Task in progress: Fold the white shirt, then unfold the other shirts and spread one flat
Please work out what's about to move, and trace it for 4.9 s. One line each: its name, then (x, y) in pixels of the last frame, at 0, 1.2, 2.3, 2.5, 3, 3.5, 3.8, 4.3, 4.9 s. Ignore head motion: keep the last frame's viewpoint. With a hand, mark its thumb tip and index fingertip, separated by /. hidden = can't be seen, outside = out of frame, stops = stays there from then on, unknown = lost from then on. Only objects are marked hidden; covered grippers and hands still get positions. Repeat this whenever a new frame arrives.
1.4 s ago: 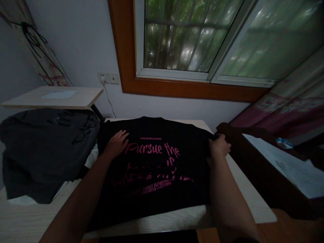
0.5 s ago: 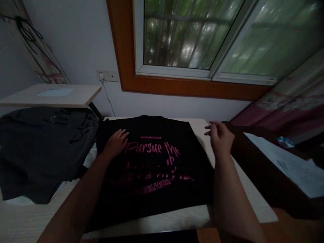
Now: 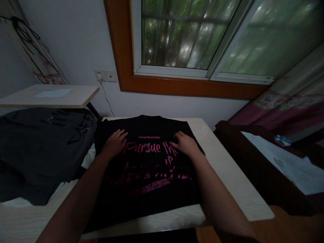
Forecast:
right hand: (173, 141)/(175, 140) (180, 134)/(181, 137) (178, 134)/(180, 135) (191, 130)/(191, 131) (180, 134)/(180, 135) (172, 138)/(170, 138) (174, 137)/(175, 131) (174, 128)/(176, 123) (179, 131)/(179, 126)

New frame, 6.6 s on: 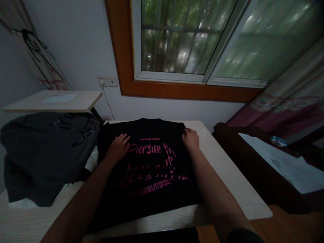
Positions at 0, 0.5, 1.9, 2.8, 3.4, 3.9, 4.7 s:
left hand: (129, 144)/(130, 137) (128, 145)/(130, 139) (107, 162)/(109, 155) (102, 167)/(106, 156) (110, 143)/(111, 142) (119, 153)/(125, 149) (124, 161)/(129, 153)
right hand: (184, 133)/(183, 130) (190, 136)/(192, 136) (194, 147)/(197, 144) (199, 154)/(201, 149) (154, 144)/(153, 141) (139, 140)/(140, 132) (140, 146)/(137, 141)

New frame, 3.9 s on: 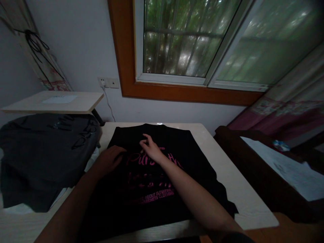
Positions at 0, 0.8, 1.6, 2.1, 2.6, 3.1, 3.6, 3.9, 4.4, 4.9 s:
left hand: (120, 156)/(126, 152) (125, 164)/(130, 157) (114, 159)/(117, 152) (116, 157)/(120, 148) (116, 157)/(119, 147) (115, 150)/(118, 144) (125, 132)/(128, 126) (125, 129)/(127, 128) (123, 129)/(125, 127) (132, 141)/(130, 134)
right hand: (141, 143)/(142, 135) (142, 149)/(139, 144) (146, 145)/(145, 141) (148, 148)/(146, 142) (147, 147)/(144, 142) (147, 148)/(145, 142) (148, 148)/(145, 141) (147, 146)/(145, 138) (148, 145)/(147, 138) (148, 146)/(146, 144)

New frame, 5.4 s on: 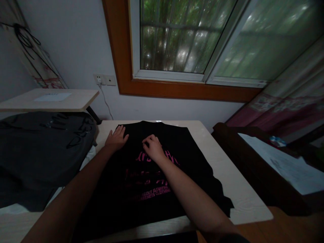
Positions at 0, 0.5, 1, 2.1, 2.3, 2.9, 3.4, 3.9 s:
left hand: (127, 135)/(124, 128) (127, 133)/(125, 126) (135, 142)/(136, 134) (136, 156)/(140, 147) (127, 147)/(130, 141) (128, 150)/(129, 141) (129, 152)/(130, 141) (129, 153)/(130, 141)
right hand: (144, 144)/(142, 143) (143, 145)/(141, 143) (147, 142)/(143, 140) (150, 140)/(146, 138) (149, 140)/(145, 139) (149, 141)/(145, 140) (149, 141)/(145, 139) (147, 142)/(143, 141)

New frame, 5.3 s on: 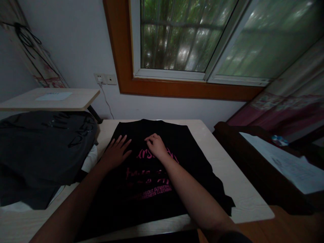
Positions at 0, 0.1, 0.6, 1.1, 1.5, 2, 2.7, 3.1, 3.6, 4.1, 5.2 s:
left hand: (130, 152)/(131, 141) (130, 152)/(131, 141) (130, 151)/(130, 141) (130, 150)/(130, 141) (129, 149)/(129, 141) (128, 149)/(129, 141) (122, 145)/(122, 142) (113, 142)/(112, 137) (112, 138)/(113, 133) (113, 130)/(116, 127) (110, 141)/(112, 136)
right hand: (148, 142)/(145, 140) (148, 142)/(145, 140) (148, 142)/(145, 140) (148, 142)/(145, 141) (148, 142)/(145, 140) (150, 139)/(146, 138) (193, 141)/(193, 138) (193, 141)/(192, 138) (190, 137)/(188, 134) (186, 130)/(183, 127) (190, 139)/(188, 135)

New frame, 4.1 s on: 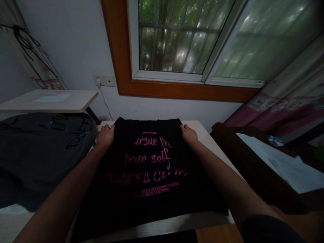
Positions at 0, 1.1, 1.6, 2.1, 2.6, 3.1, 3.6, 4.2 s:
left hand: (111, 131)/(114, 128) (108, 142)/(109, 138) (109, 136)/(112, 132) (110, 132)/(112, 128) (108, 141)/(110, 135) (107, 136)/(112, 130) (108, 136)/(111, 129) (108, 146)/(107, 137)
right hand: (183, 131)/(181, 128) (187, 139)/(185, 136) (184, 134)/(181, 131) (182, 130)/(181, 127) (184, 136)/(184, 133) (183, 132)/(182, 129) (183, 131)/(182, 128) (187, 141)/(188, 134)

